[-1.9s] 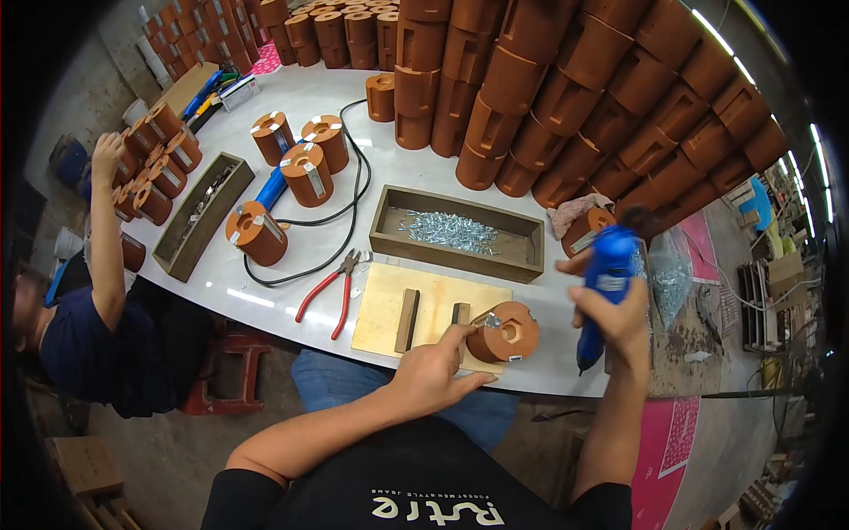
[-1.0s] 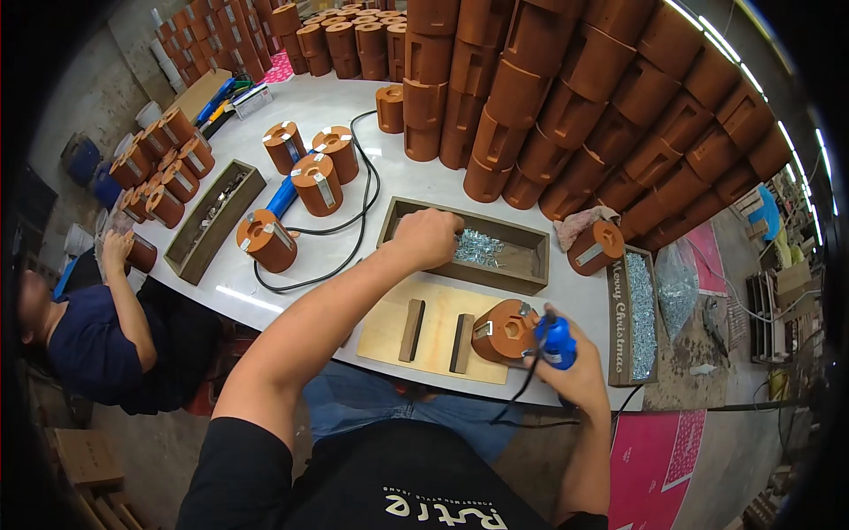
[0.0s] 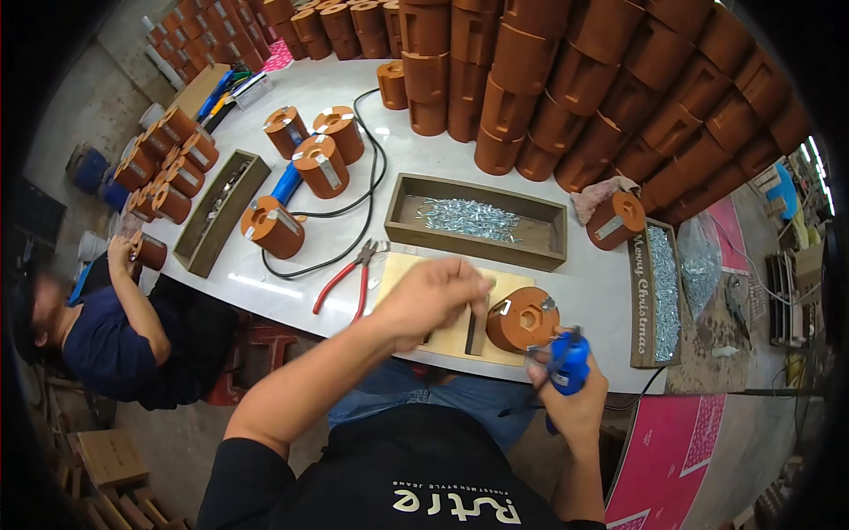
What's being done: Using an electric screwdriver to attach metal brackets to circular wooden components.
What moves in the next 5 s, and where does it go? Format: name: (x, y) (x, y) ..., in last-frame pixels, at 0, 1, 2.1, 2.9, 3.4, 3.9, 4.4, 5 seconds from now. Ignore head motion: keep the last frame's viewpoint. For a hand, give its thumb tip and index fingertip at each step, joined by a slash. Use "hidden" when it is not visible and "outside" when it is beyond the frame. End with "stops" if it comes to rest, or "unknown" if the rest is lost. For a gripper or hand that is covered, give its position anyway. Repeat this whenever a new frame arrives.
blue electric screwdriver: (568, 362) (706, 411) (668, 375) (654, 366) (654, 375) (657, 383) (645, 376) (680, 379)
small silver screw: hidden (532, 349) (513, 353) (520, 358) (516, 370) (511, 382) (502, 387) (536, 351)
left hand: (490, 280)/(482, 293) (517, 350)/(525, 351) (509, 338)/(504, 359) (361, 292)/(361, 275) (368, 285)/(361, 285) (364, 281)/(356, 270) (361, 356)/(359, 330) (493, 313)/(488, 327)
right hand: (535, 371)/(559, 337) (769, 442)/(784, 393) (747, 372)/(741, 339) (723, 352)/(717, 330) (722, 360)/(716, 335) (712, 370)/(706, 340) (691, 355)/(688, 335) (734, 381)/(739, 332)

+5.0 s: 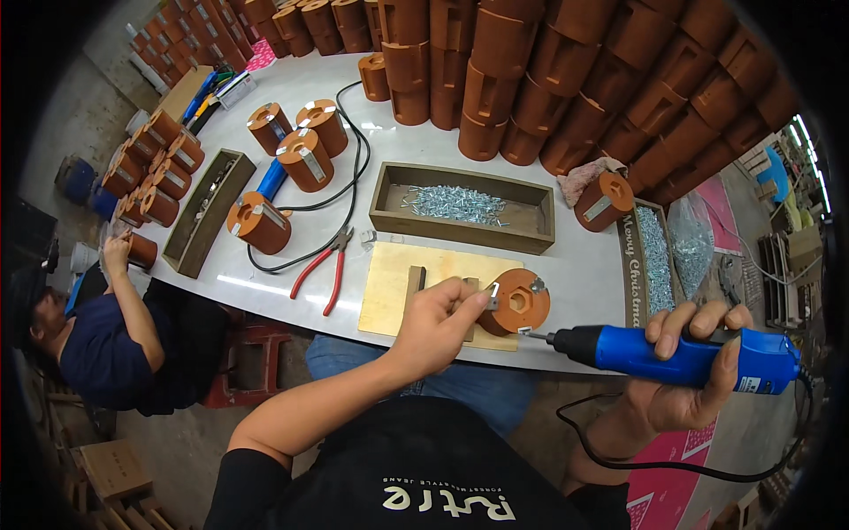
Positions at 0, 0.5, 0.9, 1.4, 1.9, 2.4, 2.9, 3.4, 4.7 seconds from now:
blue electric screwdriver: (677, 356) (662, 289) (654, 279) (648, 269) (642, 256) (632, 251) (649, 270) (585, 327) (578, 347)
small silver screw: (525, 333) (505, 292) (503, 290) (499, 291) (497, 291) (495, 292) hidden hidden hidden
left hand: (482, 298)/(478, 313) (500, 287)/(481, 299) (499, 291)/(480, 302) (498, 291)/(480, 302) (500, 289)/(483, 298) (500, 291)/(482, 299) (490, 287)/(475, 287) (498, 315)/(503, 253) (511, 278)/(499, 284)
right hand: (734, 356)/(735, 305) (707, 272)/(706, 224) (680, 259)/(688, 209) (632, 240)/(654, 199) (578, 230)/(603, 196) (561, 233)/(584, 202) (579, 253)/(610, 181) (553, 338)/(562, 312) (545, 346)/(562, 306)

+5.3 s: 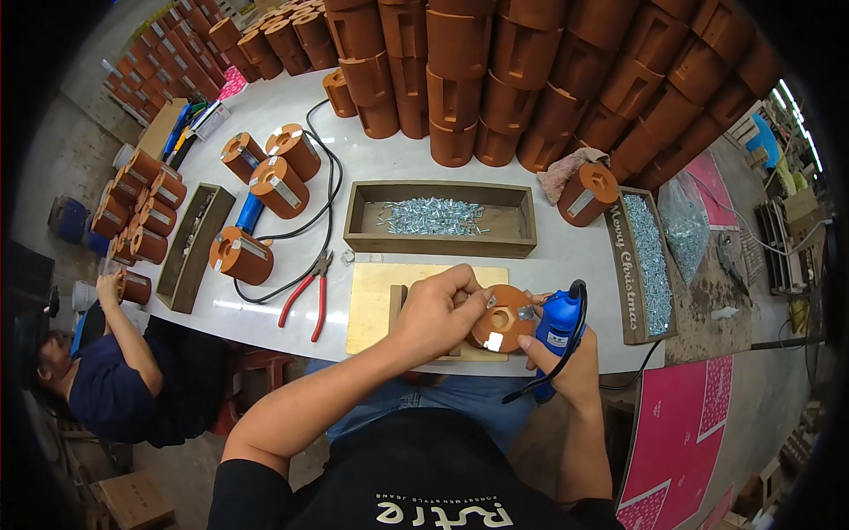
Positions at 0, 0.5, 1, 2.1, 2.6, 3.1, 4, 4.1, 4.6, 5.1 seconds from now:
blue electric screwdriver: (557, 334) (643, 341) (690, 406) (672, 379) (683, 386) (639, 384) (628, 381) (629, 380) (644, 365) (642, 294)
left hand: (486, 295)/(474, 305) (460, 291)/(457, 285) (431, 354)/(439, 351) (425, 365)/(426, 369) (430, 370)/(435, 370) (450, 353)/(450, 373) (456, 341)/(465, 364) (459, 341)/(466, 363) (454, 309)/(463, 323) (493, 286)/(477, 295)
right hand: (525, 342)/(535, 305) (616, 326)/(636, 288) (643, 432)/(675, 377) (643, 384)/(660, 336) (670, 390)/(679, 347) (713, 397)/(710, 346) (715, 396)/(716, 345) (713, 392)/(714, 344) (725, 375)/(724, 324) (688, 269)/(692, 222)

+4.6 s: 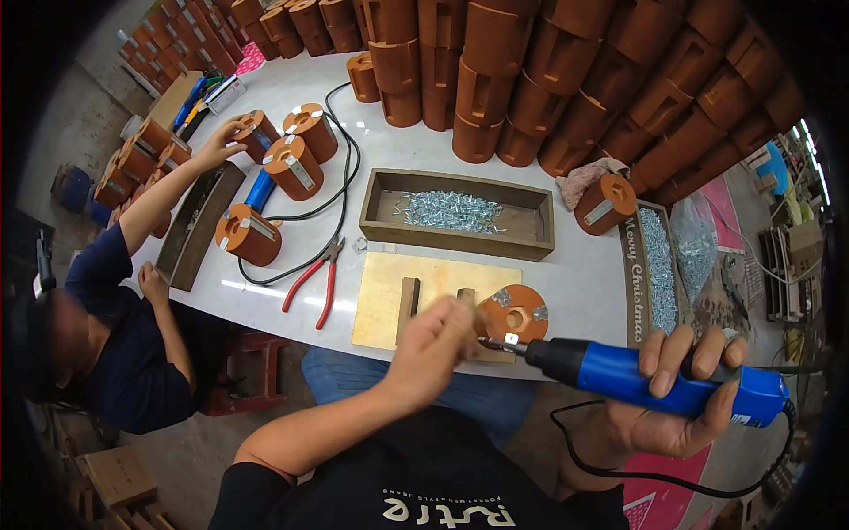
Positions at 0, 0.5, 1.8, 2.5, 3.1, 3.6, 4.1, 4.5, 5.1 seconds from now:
blue electric screwdriver: (659, 379) (668, 311) (654, 262) (643, 258) (675, 259) (617, 235) (642, 236) (565, 345) (516, 377)
brown wooden cylinder with brackets: (512, 318) (512, 318) (512, 318) (512, 318) (608, 312) stops
brown wooden cylinder with metal strip: (605, 204) (605, 204) (605, 204) (605, 204) (605, 204) (605, 204) (596, 217) (525, 320) (507, 336)
small metal bracket: (359, 245) (359, 245) (359, 245) (359, 245) (359, 245) (359, 245) (361, 246) (352, 248) (490, 195)
left hand: (473, 308)/(479, 323) (509, 288)/(492, 295) (509, 290)/(493, 297) (509, 286)/(494, 287) (597, 342)/(588, 290) (359, 276)/(351, 257) (362, 249)/(356, 245) (352, 242)/(348, 252) (492, 194)/(475, 203)
right hand: (733, 395)/(735, 346) (713, 293)/(720, 249) (591, 233)/(610, 199) (561, 256)/(583, 204) (652, 266)/(667, 237) (594, 222)/(604, 198) (627, 229)/(635, 223) (549, 365)/(565, 326) (512, 390)/(523, 350)

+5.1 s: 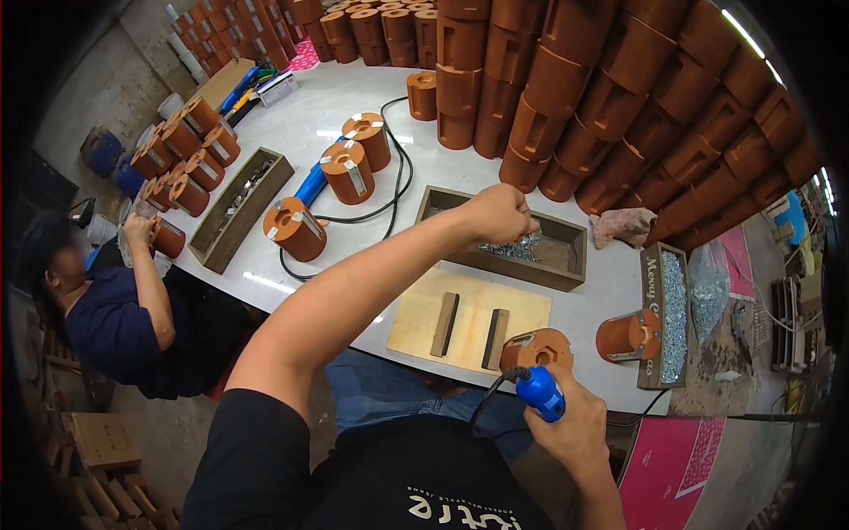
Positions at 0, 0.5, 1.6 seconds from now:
blue electric screwdriver: (540, 394) (552, 394) (647, 416)
small metal bracket: (533, 225) (542, 251) (474, 307)
left hand: (535, 225)/(519, 231) (547, 246)/(530, 253) (476, 303)/(468, 308)
right hand: (534, 405)/(549, 369) (540, 406)/(556, 360) (635, 399)/(664, 368)

